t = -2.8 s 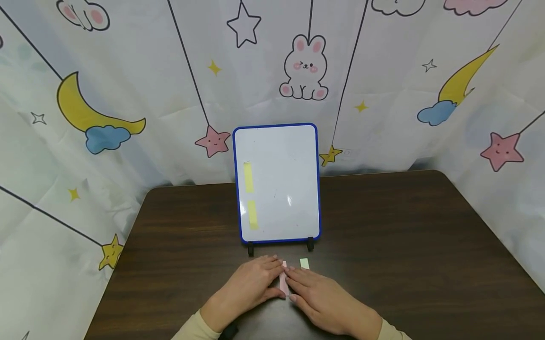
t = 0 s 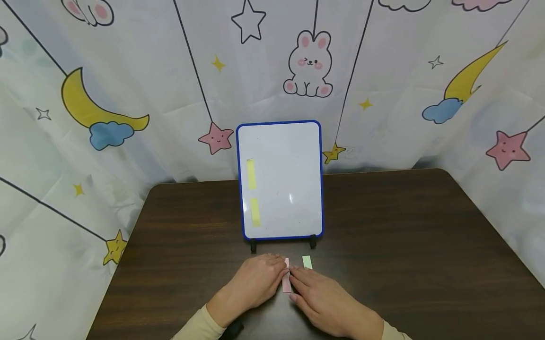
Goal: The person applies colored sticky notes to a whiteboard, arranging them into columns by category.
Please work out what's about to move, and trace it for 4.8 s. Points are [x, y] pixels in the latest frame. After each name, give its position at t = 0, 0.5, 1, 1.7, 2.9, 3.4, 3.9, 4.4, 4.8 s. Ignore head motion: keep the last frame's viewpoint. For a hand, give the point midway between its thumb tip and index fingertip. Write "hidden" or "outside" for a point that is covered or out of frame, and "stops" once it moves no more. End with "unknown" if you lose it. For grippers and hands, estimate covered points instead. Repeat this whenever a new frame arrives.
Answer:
pink sticky note: [286, 266] [288, 269] [287, 267] [285, 262] [277, 244] [277, 224] [277, 200] [276, 180] [275, 173]
left hand: [289, 270] [289, 270] [289, 269] [288, 263] [278, 240] [278, 219] [278, 194] [277, 175] [275, 168]

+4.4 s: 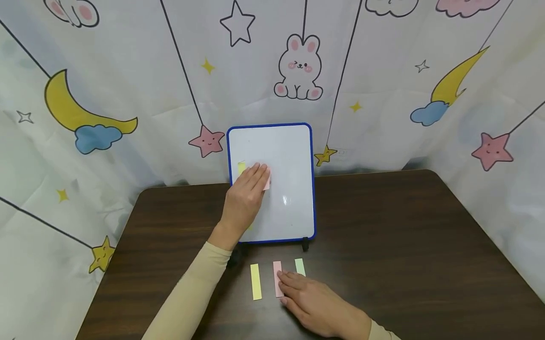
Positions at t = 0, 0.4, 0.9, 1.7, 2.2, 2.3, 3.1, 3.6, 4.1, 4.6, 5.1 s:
pink sticky note: [267, 182] [266, 175] [266, 176] [266, 178] [266, 178] [266, 178] [266, 178] [267, 179] [267, 179] [269, 180] [265, 170]
left hand: [268, 178] [266, 171] [267, 172] [267, 175] [267, 175] [267, 175] [267, 176] [268, 177] [271, 179] [272, 183] [270, 191]
right hand: [280, 291] [280, 293] [280, 292] [279, 292] [282, 271] [284, 265] [300, 217] stops

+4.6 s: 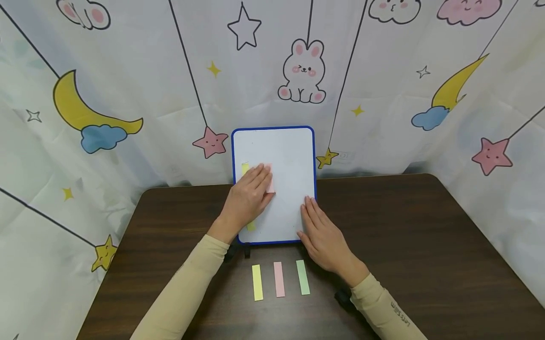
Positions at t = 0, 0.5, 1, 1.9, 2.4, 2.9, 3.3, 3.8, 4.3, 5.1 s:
left hand: [274, 184] [273, 193] [273, 194] [275, 205] [275, 231] [282, 272] [282, 282] stops

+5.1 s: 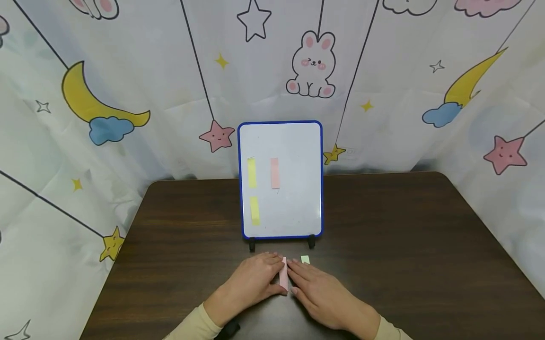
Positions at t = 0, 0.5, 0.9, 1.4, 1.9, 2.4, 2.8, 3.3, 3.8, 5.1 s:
pink sticky note: [284, 275] [283, 271] [283, 271] [284, 264] [284, 265] [284, 264] [284, 263] [282, 259] [281, 254] [278, 234]
left hand: [287, 279] [286, 276] [289, 274] [286, 269] [287, 270] [286, 270] [286, 267] [286, 259] [284, 252] [280, 232]

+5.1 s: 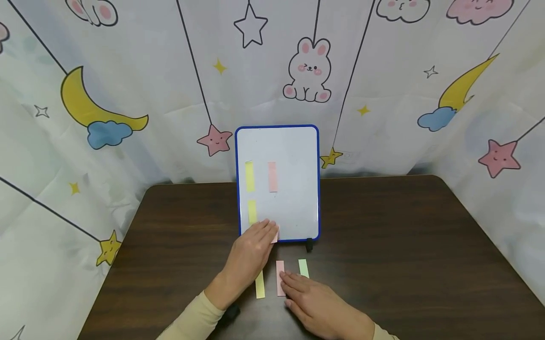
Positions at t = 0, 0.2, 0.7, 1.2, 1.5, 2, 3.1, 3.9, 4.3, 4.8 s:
pink sticky note: [275, 237] [274, 230] [273, 219] [274, 214] [275, 215] [276, 215] [274, 217] [273, 218] [274, 219] [273, 209]
left hand: [277, 235] [274, 227] [272, 214] [273, 209] [275, 210] [275, 212] [275, 214] [278, 215] [277, 218] [278, 223]

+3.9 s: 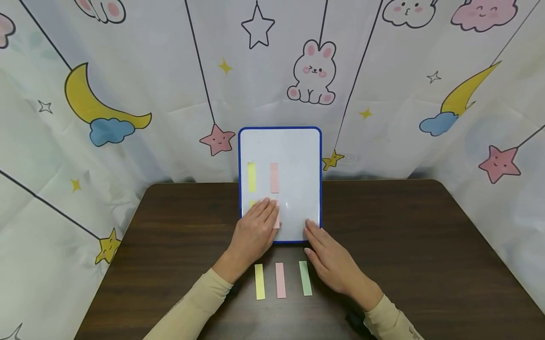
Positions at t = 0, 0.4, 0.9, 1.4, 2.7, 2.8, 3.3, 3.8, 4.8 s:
pink sticky note: [277, 219] [278, 220] [277, 210] [276, 207] [277, 213] stops
left hand: [280, 216] [279, 219] [280, 224] [280, 229] [283, 231] [286, 234] [308, 257] [310, 279] [311, 282]
right hand: [307, 241] [308, 241] [307, 242] [307, 241] [310, 243] [311, 245] [316, 263] [316, 281] [313, 285]

